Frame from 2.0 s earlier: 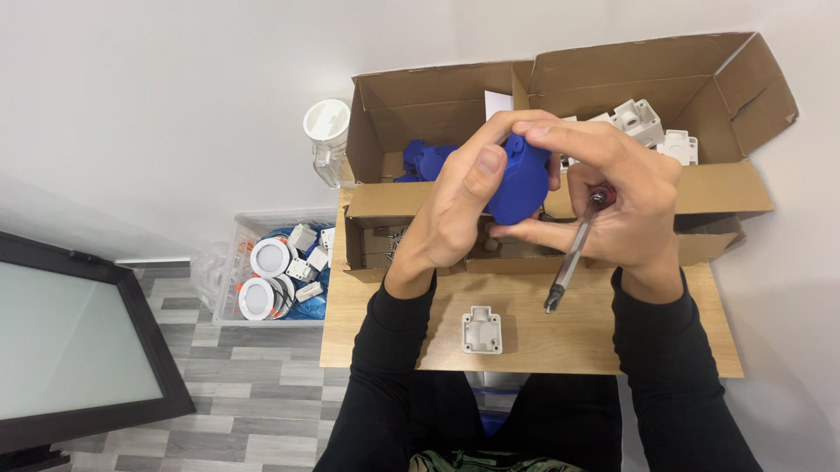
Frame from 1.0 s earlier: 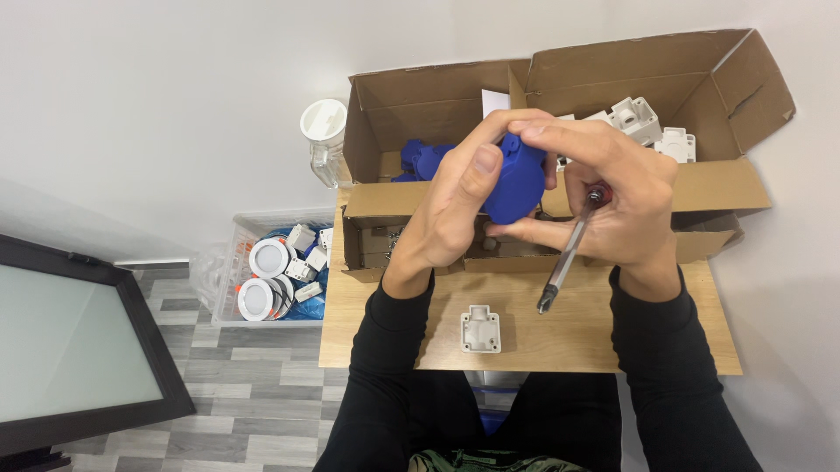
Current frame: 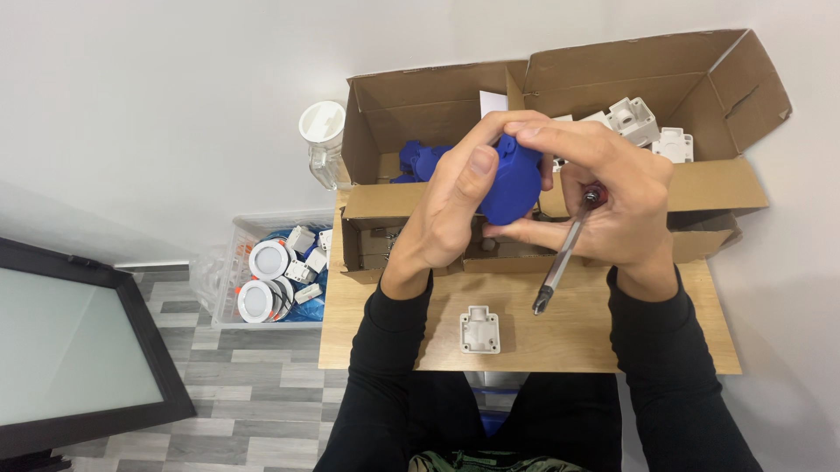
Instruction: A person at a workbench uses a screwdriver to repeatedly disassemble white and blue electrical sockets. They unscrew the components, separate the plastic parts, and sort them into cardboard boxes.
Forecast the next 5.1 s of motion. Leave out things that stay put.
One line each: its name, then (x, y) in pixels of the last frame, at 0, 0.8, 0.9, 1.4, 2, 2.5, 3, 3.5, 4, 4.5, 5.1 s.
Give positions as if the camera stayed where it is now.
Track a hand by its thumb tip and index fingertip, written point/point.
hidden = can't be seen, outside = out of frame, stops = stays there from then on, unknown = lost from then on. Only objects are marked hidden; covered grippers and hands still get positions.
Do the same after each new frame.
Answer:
blue socket cover with black terminal block: (511, 181) (511, 181) (511, 181) (511, 181) (511, 181) (511, 181) (511, 180) (501, 167) (481, 137) (484, 148) (486, 152)
orange-handled screwdriver: (579, 220) (580, 221) (580, 221) (580, 220) (580, 220) (581, 220) (579, 221) (568, 217) (586, 198) (586, 190) (590, 191)
left hand: (489, 149)/(552, 132) (491, 150)/(553, 134) (490, 149)/(554, 135) (490, 150)/(553, 132) (491, 151)/(554, 133) (490, 150)/(553, 132) (493, 147)/(554, 133) (485, 160)/(527, 103) (499, 165)/(478, 85) (512, 172)/(468, 102) (519, 177)/(474, 106)
right hand: (488, 227)/(529, 140) (487, 228)/(527, 141) (487, 229)/(528, 140) (488, 229)/(530, 138) (489, 230)/(528, 138) (488, 229)/(529, 140) (486, 226)/(528, 137) (486, 211)/(514, 138) (525, 164)/(538, 112) (527, 153)/(536, 105) (531, 153)/(535, 112)

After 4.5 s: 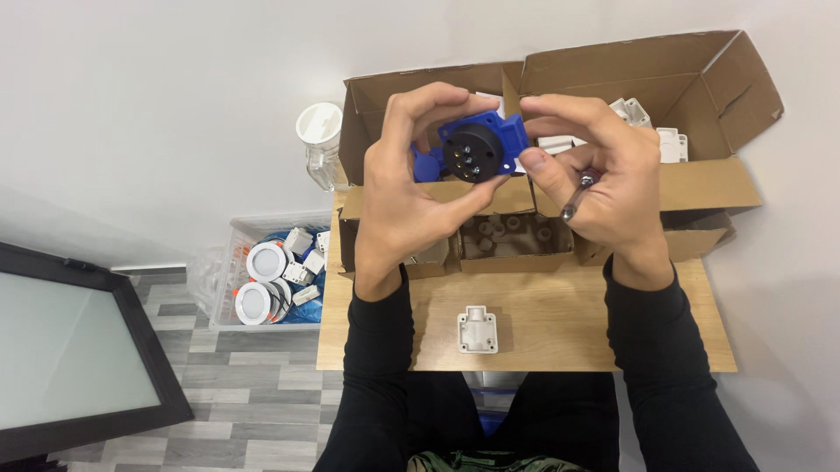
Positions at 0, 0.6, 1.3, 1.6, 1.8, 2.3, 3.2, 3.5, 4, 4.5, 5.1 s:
blue socket cover with black terminal block: (480, 147) (482, 151) (484, 153) (484, 154) (485, 154) (485, 156) (485, 156) (486, 156) (486, 156) (486, 155) (438, 123)
orange-handled screwdriver: (581, 189) (586, 189) (585, 191) (586, 192) (588, 192) (588, 193) (587, 192) (588, 193) (588, 194) (588, 194) (508, 292)
left hand: (507, 170)/(464, 101) (514, 175)/(470, 105) (516, 178)/(470, 105) (516, 179)/(471, 108) (518, 178)/(472, 105) (517, 179)/(472, 106) (515, 178)/(475, 105) (519, 179)/(476, 106) (518, 182)/(474, 106) (520, 180)/(482, 108) (457, 127)/(446, 107)
right hand: (523, 152)/(532, 105) (526, 152)/(531, 112) (528, 153)/(530, 114) (530, 151)/(530, 113) (530, 152)/(532, 115) (531, 153)/(530, 114) (531, 152)/(530, 113) (531, 152)/(530, 113) (531, 153)/(530, 114) (531, 152)/(529, 112) (470, 314)/(475, 308)

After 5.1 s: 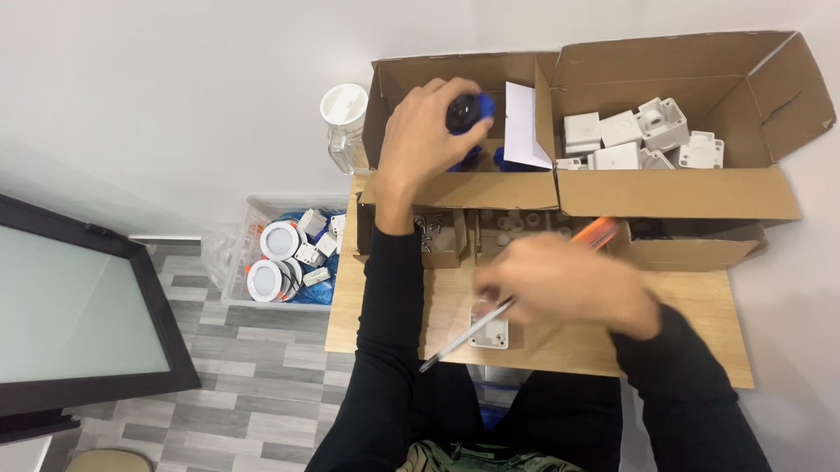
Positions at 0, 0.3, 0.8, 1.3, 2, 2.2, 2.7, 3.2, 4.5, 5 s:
blue socket cover with black terminal block: (467, 113) (474, 139) hidden hidden hidden hidden hidden hidden hidden hidden
white square socket housing: (490, 329) (484, 334) (479, 298) (605, 193) (597, 214) (604, 209) (601, 215) (587, 215) stops
orange-handled screwdriver: (525, 291) (507, 305) (529, 288) (675, 264) (670, 288) (665, 286) (664, 284) (660, 284) stops
left hand: (486, 119)/(476, 97) (483, 114)/(468, 89) (480, 113)/(473, 103) (552, 236)/(551, 122) (547, 276)/(579, 138) (542, 277)/(575, 140) (541, 284)/(570, 143) stops
right hand: (484, 310)/(490, 305) (493, 366)/(477, 314) (498, 332)/(470, 286) (586, 228)/(657, 168) (571, 263)/(658, 205) (569, 254)/(654, 210) (570, 254)/(652, 204) stops

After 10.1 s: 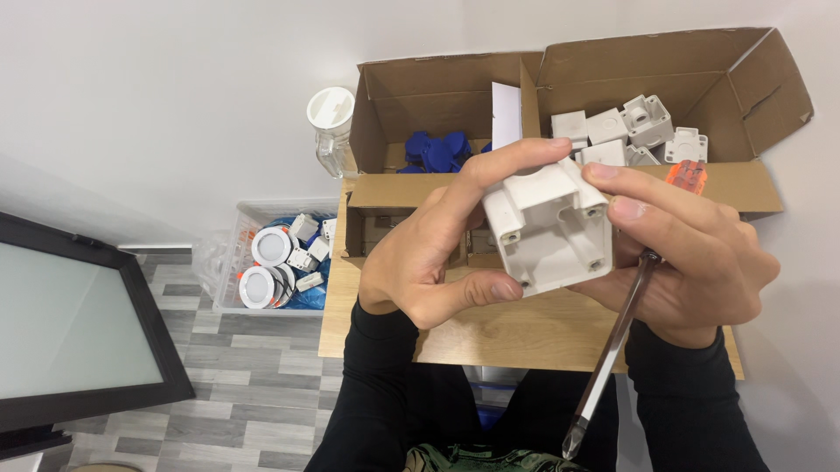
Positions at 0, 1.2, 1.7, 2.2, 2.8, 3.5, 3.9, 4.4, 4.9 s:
white square socket housing: (549, 228) (582, 118) (627, 113) (630, 122) hidden hidden hidden hidden hidden
orange-handled screwdriver: (640, 283) (648, 179) (661, 125) (654, 133) (554, 318) (628, 295) stops
assembled white and blue socket: hidden hidden hidden hidden hidden hidden (339, 288) (285, 302) (366, 405)
left hand: (519, 286)/(547, 149) (554, 160)/(533, 78) (550, 152)/(535, 98) (472, 166)/(449, 127) (287, 266)/(270, 259) (356, 284)/(326, 281) (353, 284)/(334, 276) (287, 301)/(272, 300) (344, 398)/(372, 385)
right hand: (553, 259)/(625, 209) (566, 144)/(603, 81) (606, 121)/(616, 82) (581, 138)/(612, 91) (527, 328)/(510, 322) (589, 295)/(586, 298) (597, 295)/(594, 290) (603, 300)/(609, 286) (550, 385)/(543, 384)

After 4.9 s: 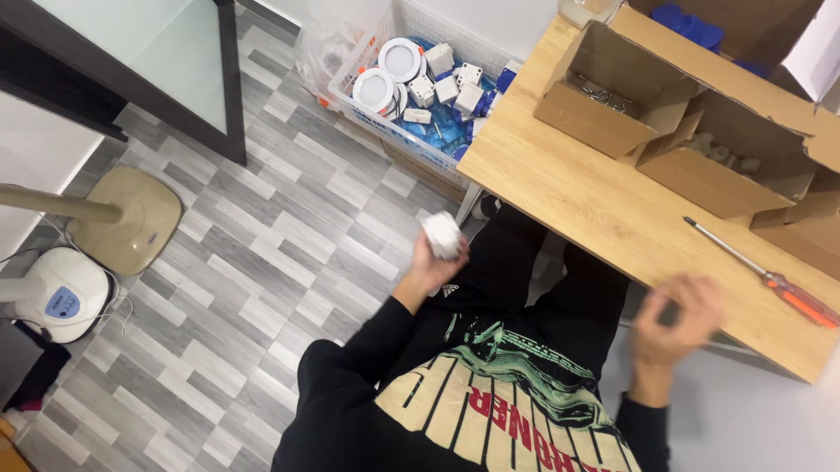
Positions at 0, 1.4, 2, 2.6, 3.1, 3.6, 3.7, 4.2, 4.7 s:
assembled white and blue socket: (442, 236) (659, 254) (671, 241) (677, 238) (684, 234) stops
left hand: (428, 219)/(456, 223) (649, 264)/(670, 232) (676, 241)/(691, 226) (692, 241)/(711, 219) (686, 229)/(702, 230) (691, 240)/(700, 229) (692, 240)/(704, 240) (687, 237)/(689, 237) (686, 225)/(712, 235)
right hand: (670, 290)/(666, 285) (635, 267)/(674, 231) (637, 251)/(678, 223) (645, 246)/(682, 225) stops

